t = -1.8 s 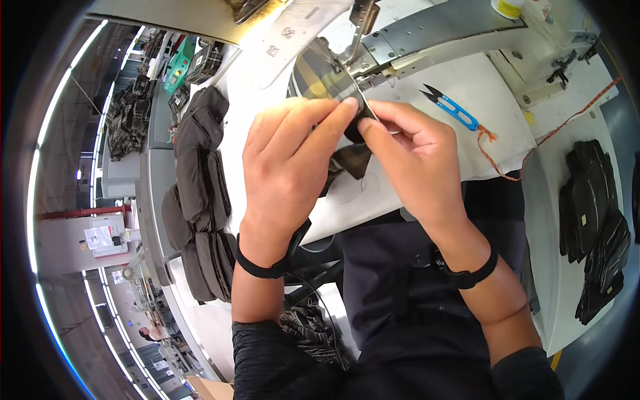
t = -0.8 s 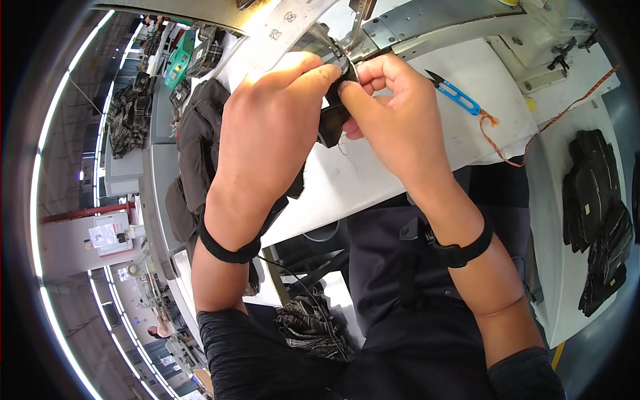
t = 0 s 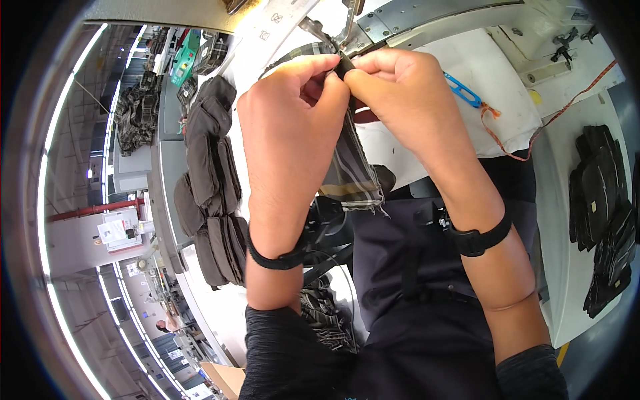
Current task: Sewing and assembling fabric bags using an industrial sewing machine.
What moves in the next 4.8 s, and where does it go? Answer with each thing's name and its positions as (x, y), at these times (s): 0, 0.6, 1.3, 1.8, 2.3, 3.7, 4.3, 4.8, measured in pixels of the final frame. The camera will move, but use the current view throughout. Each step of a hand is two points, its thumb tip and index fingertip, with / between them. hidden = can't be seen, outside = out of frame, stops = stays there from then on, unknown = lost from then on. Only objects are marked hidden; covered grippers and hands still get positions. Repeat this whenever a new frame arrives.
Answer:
plaid bag body with black zippered interior: (350, 160) (353, 152) (340, 122) (339, 135) (334, 133) (330, 77) (286, 142) (274, 155)
blue thread snips: (460, 89) (460, 89) (460, 89) (460, 89) (460, 89) hidden hidden (347, 148)
left hand: (334, 80)/(331, 65) (335, 80)/(331, 71) (329, 149)/(297, 116) (327, 173)/(296, 134) (305, 162)/(282, 124) (304, 79)/(292, 59) (278, 157)/(257, 137) (268, 174)/(239, 156)
right hand: (348, 79)/(347, 87) (353, 79)/(353, 101) (353, 99)/(353, 99) (372, 124)/(368, 135) (367, 100)/(358, 115) (453, 77)/(443, 60) (376, 115)/(380, 105) (324, 136)/(327, 135)

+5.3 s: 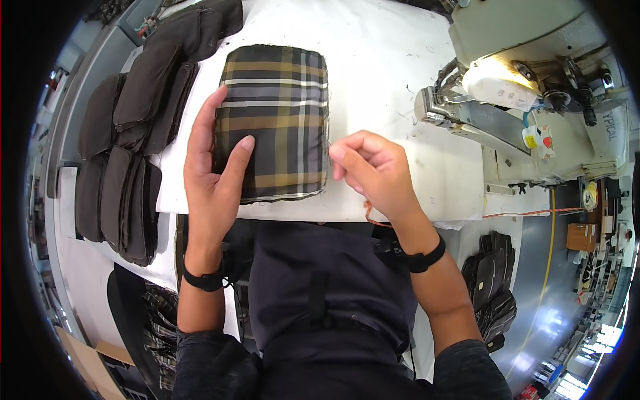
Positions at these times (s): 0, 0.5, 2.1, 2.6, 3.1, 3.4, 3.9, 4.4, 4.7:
plaid bag body with black zippered interior: (273, 122) (317, 177) (319, 196) (318, 196) (324, 197) (324, 196) (329, 192) (340, 185) (345, 183)
blue thread snips: (408, 165) (446, 166) (453, 162) stops
left hand: (248, 139)/(225, 89) (283, 225)/(292, 180) (237, 199)/(244, 147) (238, 195)/(239, 144) (250, 194)/(250, 144) (249, 191)/(249, 143) (247, 180)/(245, 136) (240, 176)/(240, 151) (253, 182)/(257, 160)
right hand: (339, 154)/(336, 153) (431, 168)/(442, 148) (328, 252)/(321, 231) (403, 238)/(395, 222) (406, 235)/(402, 222) (405, 237)/(401, 224) (401, 238)/(398, 225) (385, 288)/(384, 280) (416, 311)/(333, 398)

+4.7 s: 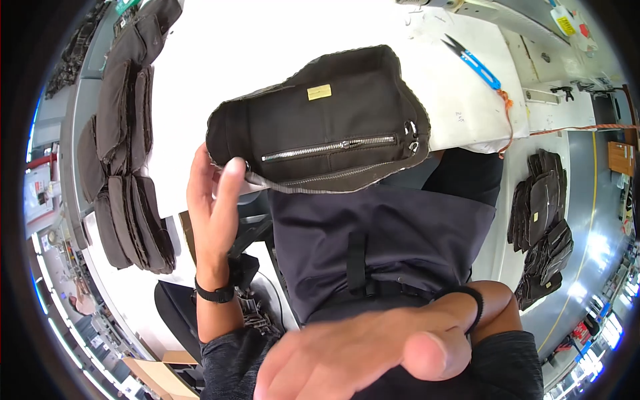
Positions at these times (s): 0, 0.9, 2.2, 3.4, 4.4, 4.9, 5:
plaid bag body with black zippered interior: (320, 122) (300, 139) (324, 125) (324, 125) (426, 128) (439, 158) (440, 161)
plaid panel with white brand label: hidden hidden (140, 214) (361, 323) (325, 127) (333, 145) (333, 145)
left hand: (224, 158)/(230, 130) (235, 187)/(219, 148) (126, 215)/(120, 204) (308, 356)/(327, 340) (285, 76)/(281, 65) (286, 95)/(279, 90) (290, 95)/(279, 93)
right hand: (429, 322)/outside (481, 330)/outside outside outside (343, 71)/(349, 63) (361, 86)/(360, 72) (363, 88)/(358, 70)

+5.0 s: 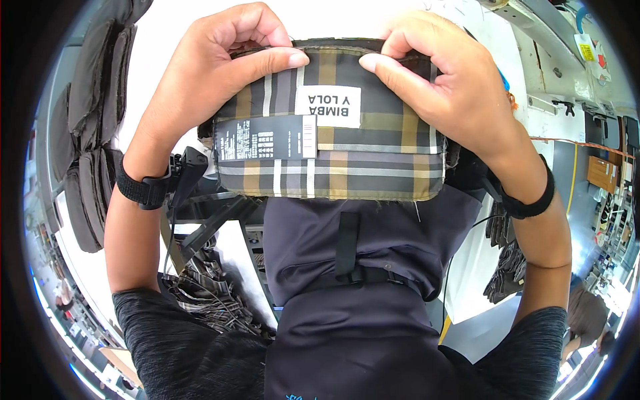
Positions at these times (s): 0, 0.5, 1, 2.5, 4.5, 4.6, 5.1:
plaid bag body with black zippered interior: (451, 154) (213, 139) (209, 145) (439, 125) (207, 139) (204, 141) (200, 147)
left hand: (288, 60)/(276, 56) (302, 60)/(273, 58) (297, 63)/(297, 54) (271, 60)/(280, 49) (283, 56)/(285, 52) (284, 57)/(287, 51) (291, 56)/(296, 49)
right hand: (378, 62)/(373, 43) (384, 61)/(410, 58) (414, 80)/(433, 64) (426, 76)/(412, 54) (423, 72)/(433, 64) (423, 71)/(433, 61) (346, 69)/(354, 57)

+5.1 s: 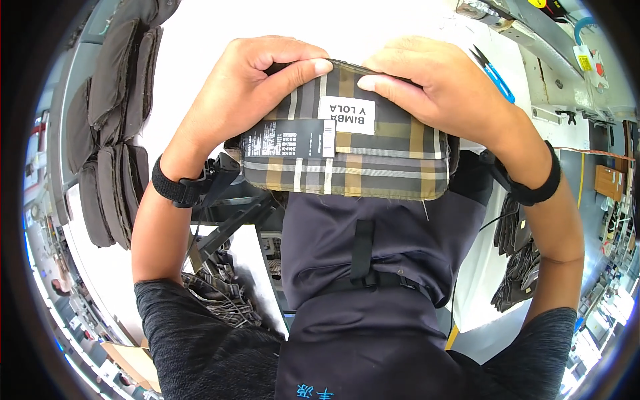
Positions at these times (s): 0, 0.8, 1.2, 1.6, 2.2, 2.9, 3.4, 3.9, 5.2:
plaid bag body with black zippered interior: (234, 148) (361, 139) (441, 142) (407, 134) (394, 127) (385, 87) (433, 59) (433, 74) (438, 95)
plaid panel with white brand label: (346, 132) (387, 60) (401, 36) (397, 40) (409, 38) (409, 8) outside outside outside
left hand: (320, 70)/(323, 64) outside outside outside outside outside outside (447, 41)/(470, 29) (434, 71)/(469, 48)
right hand: (369, 84)/(375, 73) (460, 30)/(450, 53) (467, 14)/(459, 49) (461, 13)/(440, 35) (468, 12)/(438, 16) (460, 4)/(441, 38) (476, 8)/(438, 21) (454, 72)/(464, 38) (438, 96)/(440, 54)

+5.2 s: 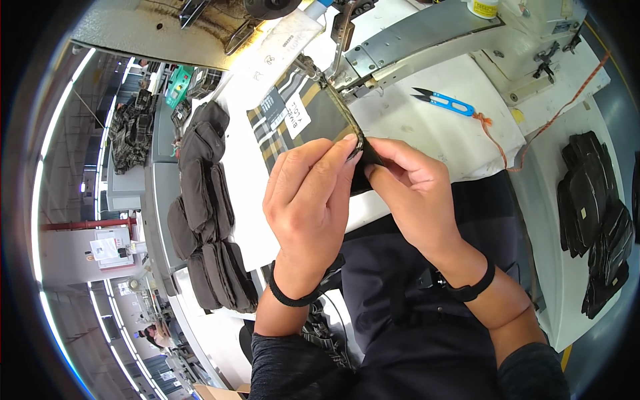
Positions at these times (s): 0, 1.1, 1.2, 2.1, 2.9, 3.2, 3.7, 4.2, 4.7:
plaid bag body with black zippered interior: (360, 175) (330, 137) (329, 135) (328, 140) (355, 110) (358, 136) (340, 181) (346, 183) (350, 166)
plaid panel with white brand label: (300, 118) (314, 86) (310, 83) (272, 97) (254, 163) (295, 113) (288, 123) (296, 119) (275, 140)
left hand: (349, 162)/(347, 139) (301, 104)/(302, 96) (297, 99)/(294, 90) (315, 109)/(324, 92) (342, 106)/(332, 92) (333, 135)/(337, 115) (331, 129)/(329, 119) (340, 137)/(335, 124) (340, 142)/(336, 136)
right hand: (371, 170)/(358, 140) (341, 131)/(335, 113) (346, 132)/(340, 113) (348, 132)/(340, 104) (352, 116)/(340, 98) (362, 136)/(361, 109) (364, 149)/(357, 121) (359, 154)/(357, 124) (357, 153)/(351, 130)

